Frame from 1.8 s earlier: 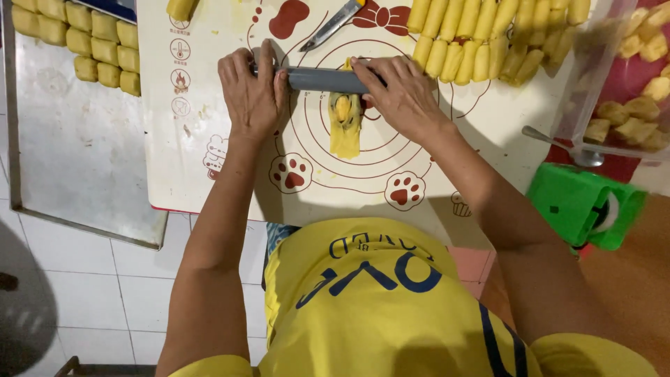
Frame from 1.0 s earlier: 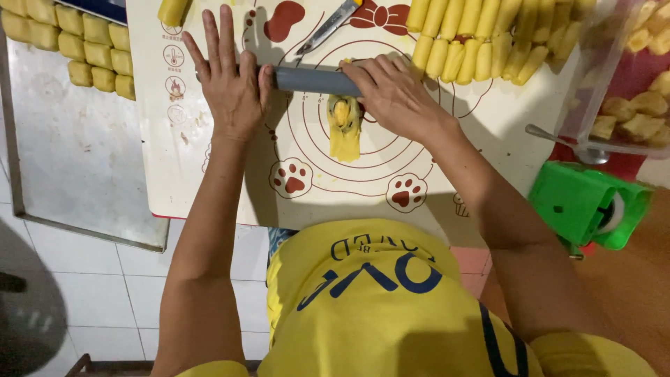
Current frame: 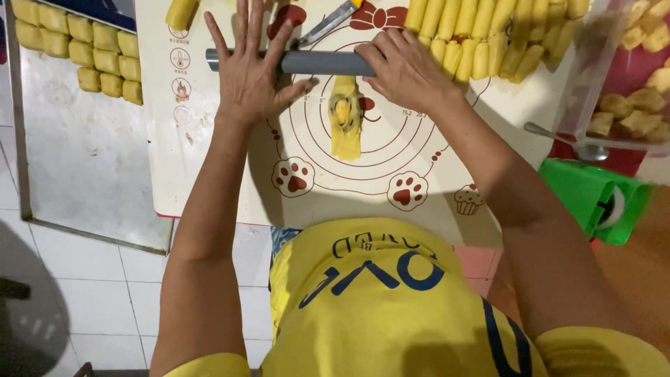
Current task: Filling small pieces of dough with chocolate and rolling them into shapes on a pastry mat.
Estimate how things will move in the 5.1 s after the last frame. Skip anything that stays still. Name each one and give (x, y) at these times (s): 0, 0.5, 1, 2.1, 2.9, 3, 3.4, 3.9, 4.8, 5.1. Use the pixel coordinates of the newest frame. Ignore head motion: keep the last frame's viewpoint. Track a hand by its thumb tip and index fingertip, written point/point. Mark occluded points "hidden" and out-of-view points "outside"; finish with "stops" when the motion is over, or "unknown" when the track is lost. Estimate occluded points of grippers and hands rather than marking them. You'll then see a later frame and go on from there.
gray rolling pin: (312, 63) (270, 65) (258, 93) (340, 142) (343, 175) (341, 178) (267, 113) (256, 111) stops
left hand: (309, 74)/(292, 13) (253, 87)/(236, 85) (259, 114)/(230, 101) (338, 161)/(306, 121) (318, 184)/(320, 165) (315, 186)/(317, 170) (262, 159)/(242, 147) (258, 154)/(228, 136) (348, 166)/(342, 165) (348, 167)/(344, 165)
right hand: (365, 78)/(360, 49) (373, 85)/(375, 71) (366, 151)/(355, 154) (377, 152)/(373, 131) (385, 183)/(375, 174) (381, 181)/(371, 169) (383, 179)/(371, 170) (370, 181)/(368, 180) (355, 176)/(364, 169) (352, 183)/(362, 169)

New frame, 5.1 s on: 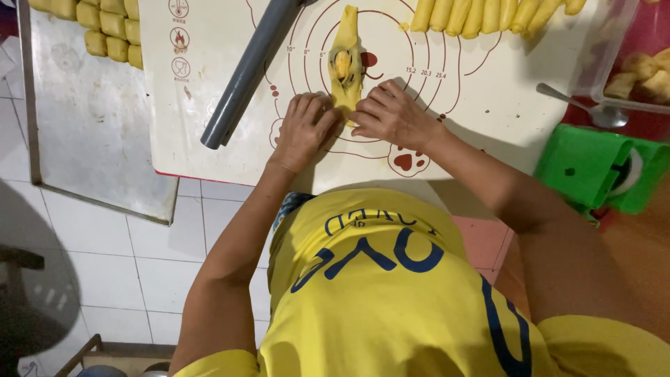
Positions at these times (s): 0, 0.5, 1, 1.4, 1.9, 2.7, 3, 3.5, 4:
yellow dough strip with filling: (344, 67) (344, 66) (344, 65) (345, 62) (346, 62) (346, 54) (347, 52) (350, 49) (351, 47)
left hand: (343, 119)/(339, 115) (340, 122)/(335, 114) (338, 119)/(335, 113) (342, 113)/(340, 109) (337, 101)/(337, 99) (344, 86)/(339, 60) (345, 79)/(337, 49) (344, 59)/(342, 56) (343, 43)/(338, 50)
right hand: (346, 130)/(357, 117) (343, 118)/(355, 118) (338, 116)/(348, 114) (341, 110)/(349, 112) (345, 111)/(358, 82) (349, 76)/(356, 66) (351, 69)/(359, 62) (358, 55)/(363, 47) (357, 47)/(365, 43)

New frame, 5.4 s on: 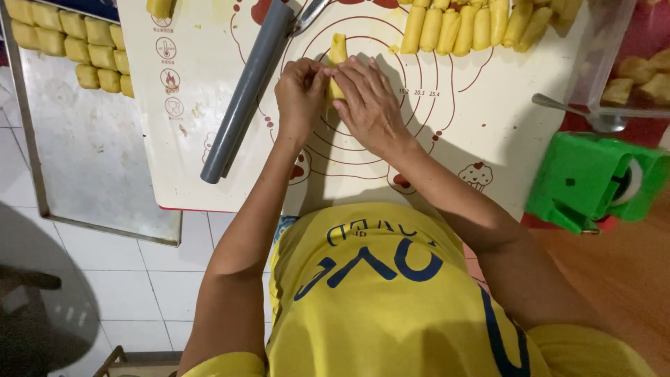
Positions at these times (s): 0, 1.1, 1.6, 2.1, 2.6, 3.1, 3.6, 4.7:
gray rolling pin: (247, 91) (239, 92) (234, 103) (293, 71) (288, 69) (290, 63) (292, 47) (301, 75)
left hand: (324, 70)/(328, 73) (283, 67)/(267, 37) (239, 110)/(217, 96) (284, 71)/(280, 41) (278, 61)/(289, 37) (305, 56)/(284, 4) (297, 19)/outside (315, 68)/(312, 20)

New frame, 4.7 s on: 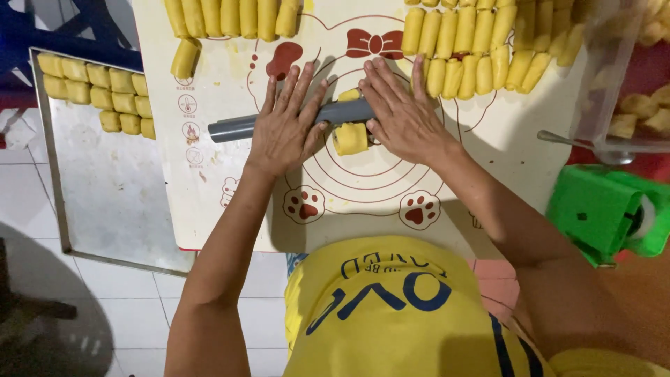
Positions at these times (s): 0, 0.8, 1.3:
gray rolling pin: (312, 117) (307, 95) (272, 111)
left hand: (329, 122)/(326, 79) (324, 83)/(316, 36) (283, 109)/(265, 113)
right hand: (365, 118)/(360, 77) (350, 90)/(351, 55) (365, 57)/(363, 31)

